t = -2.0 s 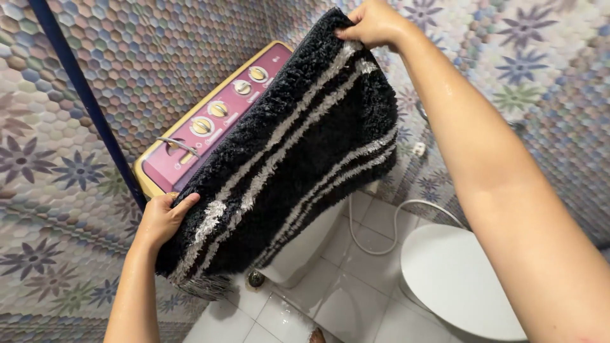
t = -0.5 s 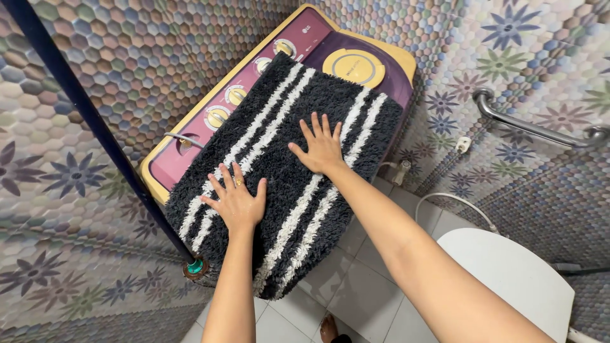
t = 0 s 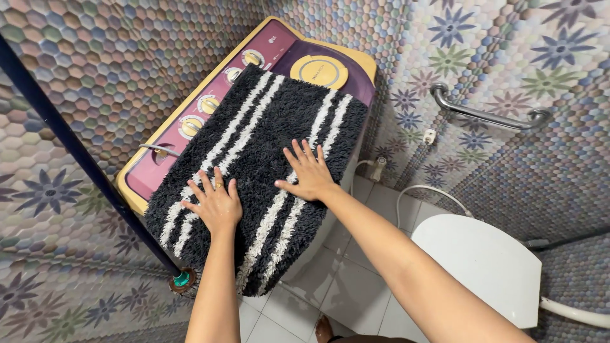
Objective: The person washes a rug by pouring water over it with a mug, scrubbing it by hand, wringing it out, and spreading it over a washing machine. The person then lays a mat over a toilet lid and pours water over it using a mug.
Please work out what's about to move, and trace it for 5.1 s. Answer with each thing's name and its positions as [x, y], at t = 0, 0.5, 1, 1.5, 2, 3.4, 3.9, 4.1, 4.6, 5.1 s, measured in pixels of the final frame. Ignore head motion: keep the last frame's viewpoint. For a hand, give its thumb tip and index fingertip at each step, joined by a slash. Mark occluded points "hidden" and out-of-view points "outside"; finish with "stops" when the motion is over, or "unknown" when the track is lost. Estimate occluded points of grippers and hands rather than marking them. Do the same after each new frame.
left hand: [231, 180]/[214, 168] [256, 195]/[239, 182] [269, 201]/[255, 182] [267, 200]/[265, 181] [276, 207]/[269, 174] outside outside outside outside outside
right hand: [277, 184]/[286, 147] [278, 193]/[285, 155] [288, 201]/[288, 172] [302, 216]/[292, 183] [312, 211]/[297, 168] unknown

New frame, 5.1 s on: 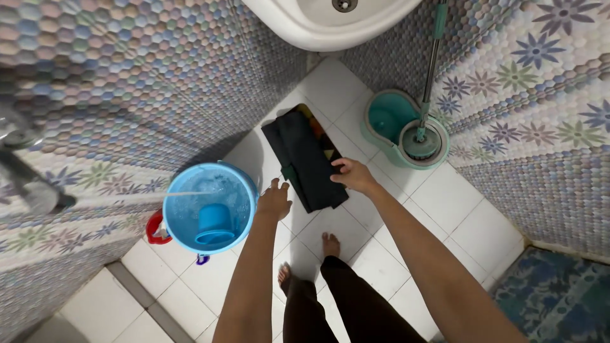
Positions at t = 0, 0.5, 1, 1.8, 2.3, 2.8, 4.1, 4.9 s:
checkered mat with black backing: [307, 158] [307, 158] [307, 158] [281, 140] [277, 143] [290, 202] outside outside
green scrub pad: [288, 172] [288, 172] [288, 172] [238, 138] [240, 138] [240, 138] [240, 138] hidden
left hand: [290, 204]/[286, 187] [282, 181]/[279, 167] [263, 171]/[260, 159] [263, 146]/[242, 144] [279, 148]/[271, 153] [277, 181]/[269, 183] outside outside
right hand: [332, 180]/[334, 167] [325, 170]/[333, 142] [312, 167]/[317, 147] [311, 160]/[333, 140] [311, 164]/[322, 155] [307, 212]/[313, 194] outside outside

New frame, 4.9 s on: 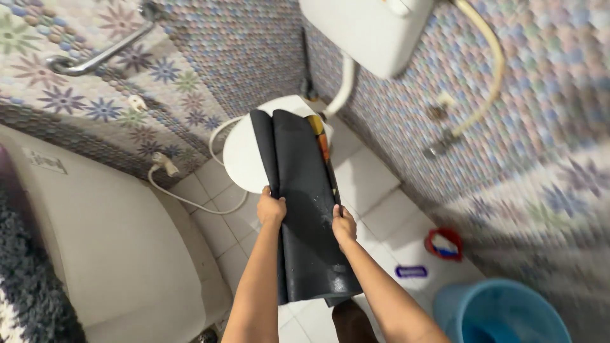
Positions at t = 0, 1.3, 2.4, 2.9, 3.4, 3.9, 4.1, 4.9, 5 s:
checkered mat with black backing: [305, 202] [254, 140] [256, 140] [257, 138] [254, 130] [245, 146] [243, 150] [250, 156] [253, 155]
left hand: [282, 200]/[266, 187] [287, 116]/[233, 118] [285, 113]/[232, 118] [280, 106]/[233, 116] [220, 69]/[188, 93] [157, 159]/[123, 157] [206, 133]/[173, 119] [199, 138]/[175, 138] [183, 133]/[164, 135]
right hand: [335, 205]/[335, 207] [285, 124]/[290, 94] [288, 122]/[294, 98] [287, 123]/[292, 92] [231, 109]/[222, 96] [258, 105]/[263, 86] [284, 102]/[295, 80] [299, 75]/[302, 72] [316, 74]/[322, 71]

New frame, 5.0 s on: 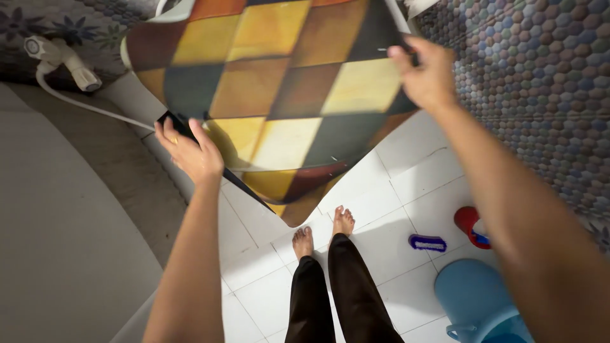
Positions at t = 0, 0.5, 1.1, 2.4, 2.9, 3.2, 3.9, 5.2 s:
checkered mat with black backing: [274, 93] [280, 95] [288, 96] [288, 84] [261, 77] stops
left hand: [194, 120]/[168, 115] [269, 106]/[237, 74] [273, 124]/[245, 91] [273, 129]/[244, 96] [361, 219]/[376, 199] [417, 254]/[416, 246] [474, 317]/[483, 319] [494, 281]/[491, 279]
right hand: [391, 48]/[402, 36] [389, 52]/[420, 28] [398, 90]/[426, 65] [314, 104]/[326, 65] [401, 210]/[424, 189] [482, 323]/[503, 306] outside/[508, 336] outside

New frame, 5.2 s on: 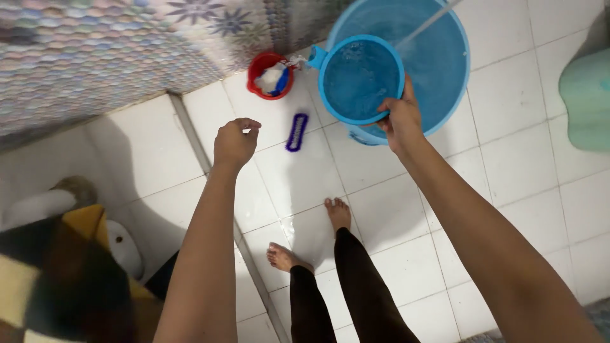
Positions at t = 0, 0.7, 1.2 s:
blue plastic mug: [361, 80] [21, 243] outside
left hand: [254, 130]/[259, 128] [32, 269]/[7, 258] [38, 301]/outside
right hand: [382, 111]/[394, 68] [91, 240]/[66, 180] outside

